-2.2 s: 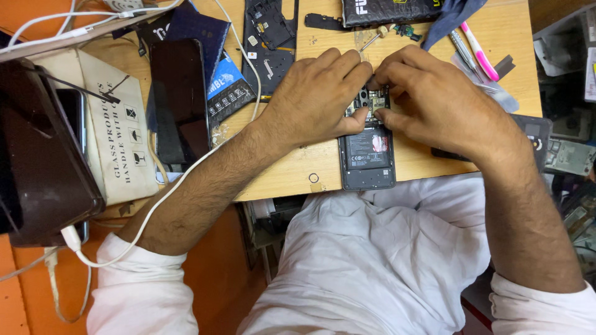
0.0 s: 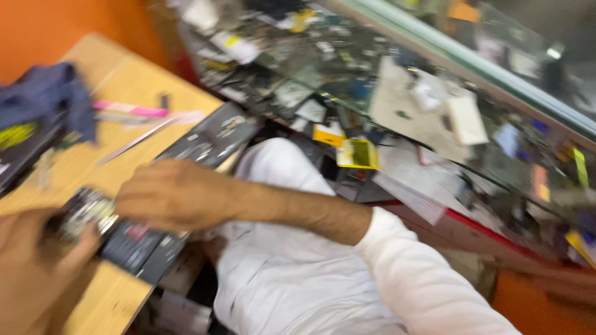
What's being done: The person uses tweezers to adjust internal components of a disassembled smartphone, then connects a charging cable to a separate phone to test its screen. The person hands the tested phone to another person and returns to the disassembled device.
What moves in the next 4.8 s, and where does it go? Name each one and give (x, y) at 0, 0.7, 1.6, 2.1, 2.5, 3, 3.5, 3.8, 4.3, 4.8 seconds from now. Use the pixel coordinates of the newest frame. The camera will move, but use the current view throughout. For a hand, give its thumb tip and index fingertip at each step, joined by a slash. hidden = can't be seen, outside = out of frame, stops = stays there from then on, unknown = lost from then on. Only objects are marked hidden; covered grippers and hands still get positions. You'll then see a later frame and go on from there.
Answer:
disassembled smartphone with exposed circuit board: (119, 234) (22, 306) (34, 291) (21, 304) (20, 324) (17, 329) (19, 328) (22, 326) stops
metal tweezers: (136, 141) hidden (68, 179) (49, 141) (67, 180) (57, 181) (55, 180) (55, 178) (50, 185) (47, 177)
right hand: (141, 228)/(117, 217) (33, 276)/outside (52, 175)/(48, 166) (27, 185)/(24, 174) (33, 241)/(13, 216) (13, 248)/outside (12, 250)/outside (14, 247)/outside (10, 246)/outside outside

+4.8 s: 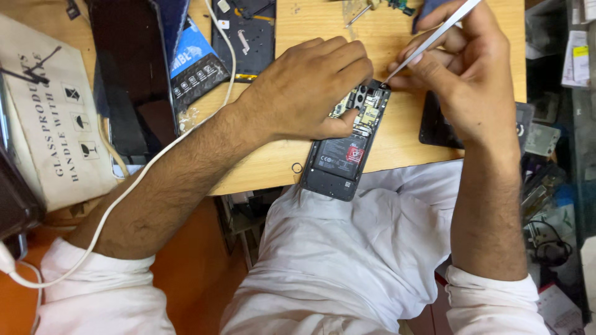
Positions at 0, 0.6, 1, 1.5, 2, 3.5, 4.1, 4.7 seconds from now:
disassembled smartphone with exposed circuit board: (346, 139) (349, 117) (315, 69) (345, 96) (343, 98) (334, 87) stops
metal tweezers: (434, 37) (427, 37) (420, 9) stops
black smartphone with working screen: hidden hidden outside outside hidden (493, 268) (469, 278) (457, 261)
black padded phone case: hidden hidden outside outside hidden (494, 272) (466, 286) (457, 266)
left hand: (350, 111)/(357, 77) (389, 104)/(404, 75) (349, 65)/(357, 42) (403, 94)/(420, 54) (401, 81)/(408, 35) (411, 288)/(419, 276) (421, 264)/(444, 272) (448, 290)/(466, 296)
right hand: (412, 52)/(432, 21) (515, 103)/(523, 87) outside outside (526, 214)/(592, 191) (544, 240)/(477, 189) (464, 253)/(427, 224) (464, 251)/(435, 224)

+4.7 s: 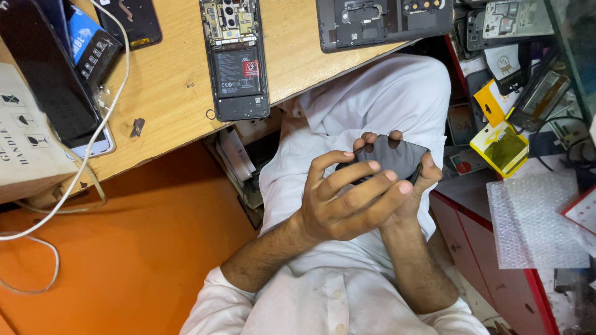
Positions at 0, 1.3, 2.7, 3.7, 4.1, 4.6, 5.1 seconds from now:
black smartphone with working screen: (386, 160) (417, 157) (373, 140) (321, 124) (301, 169) (295, 117) (306, 110)
white charging cable: (101, 128) (101, 128) (101, 128) (101, 128) (112, 94) (94, 118) (149, 93)
black padded phone case: (388, 166) (418, 163) (539, 180) hidden hidden (540, 197) (540, 197)
left hand: (400, 195)/(407, 192) (357, 160)/(355, 156) (323, 158)/(329, 142) (158, 170)/(140, 165) outside outside (72, 192)/(47, 199)
right hand: (435, 155)/(395, 139) (397, 185)/(476, 131) (542, 166)/(551, 172) (302, 166)/(353, 104) (289, 181)/(341, 110) (295, 153)/(326, 83) (313, 139)/(323, 88)

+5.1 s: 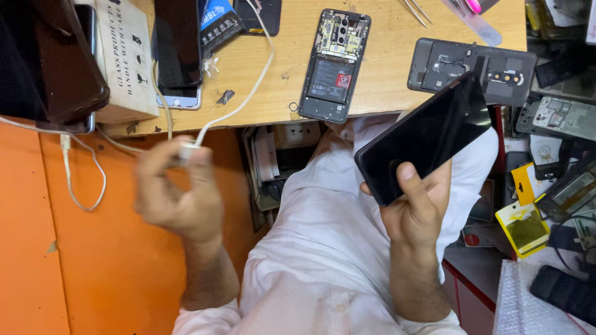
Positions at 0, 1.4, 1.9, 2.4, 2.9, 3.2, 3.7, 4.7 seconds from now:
black smartphone with working screen: (424, 138) (489, 140) (488, 143) (486, 149) (484, 156) (484, 157) (483, 161) (479, 159)
white charging cable: (256, 84) (299, 65) (301, 65) (297, 47) (288, 27) (286, 22) (288, 20) (292, 20)
left hand: (198, 142)/(178, 141) (384, 181)/(380, 156) (381, 181)/(375, 159) (381, 180)/(377, 163) (388, 190)/(378, 163) (398, 207)/(382, 157) (412, 214)/(403, 153) (410, 215)/(399, 152)
right hand: (405, 164)/(420, 126) (430, 165)/(481, 132) (429, 168)/(486, 138) (423, 177)/(485, 143) (422, 181)/(470, 153) (422, 183)/(475, 153) (430, 194)/(476, 153) (436, 200)/(478, 150)

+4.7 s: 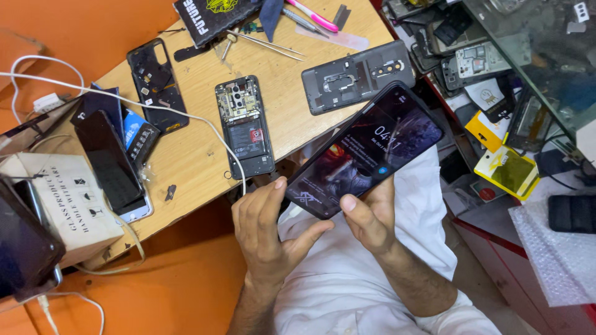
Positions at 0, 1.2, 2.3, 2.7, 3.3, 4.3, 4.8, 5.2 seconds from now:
white charging cable: (186, 115) (196, 110) (200, 104) (202, 106) (202, 100) stops
left hand: (334, 223)/(280, 183) (296, 207)/(289, 208) (296, 207)/(289, 206) (296, 209)/(288, 209) (295, 205)/(288, 205) (294, 200)/(287, 199) stops
right hand: (347, 200)/(366, 141) (341, 190)/(362, 142) (341, 188)/(365, 142) (342, 189)/(364, 142) (341, 187)/(364, 141) (341, 182)/(365, 136) stops

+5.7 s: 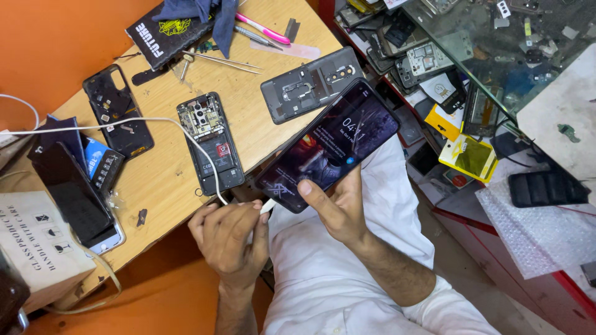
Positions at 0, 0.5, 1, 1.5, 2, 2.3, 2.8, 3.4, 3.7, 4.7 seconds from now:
black smartphone with working screen: (329, 145) (333, 144) (332, 146) (328, 146) (332, 144) (332, 144) (332, 144) (328, 148) (323, 157) (495, 169)
white charging cable: (160, 118) (157, 115) (157, 119) (154, 127) (154, 120) (155, 123) (155, 122) (153, 121) (180, 131) hidden
left hand: (263, 207)/(256, 206) (266, 208)/(257, 207) (265, 209)/(256, 208) (265, 209)/(256, 208) (266, 208)/(256, 207) (267, 209)/(258, 208) (270, 209)/(260, 209) (266, 212)/(254, 205) (277, 189)/(263, 180) unknown
right hand: (305, 182)/(325, 137) (306, 183)/(328, 138) (308, 183)/(329, 136) (306, 184)/(329, 136) (305, 184)/(329, 135) (307, 183)/(329, 137) (308, 183)/(330, 136) (303, 187)/(324, 140) (303, 193)/(326, 132) (480, 190)/(495, 148)

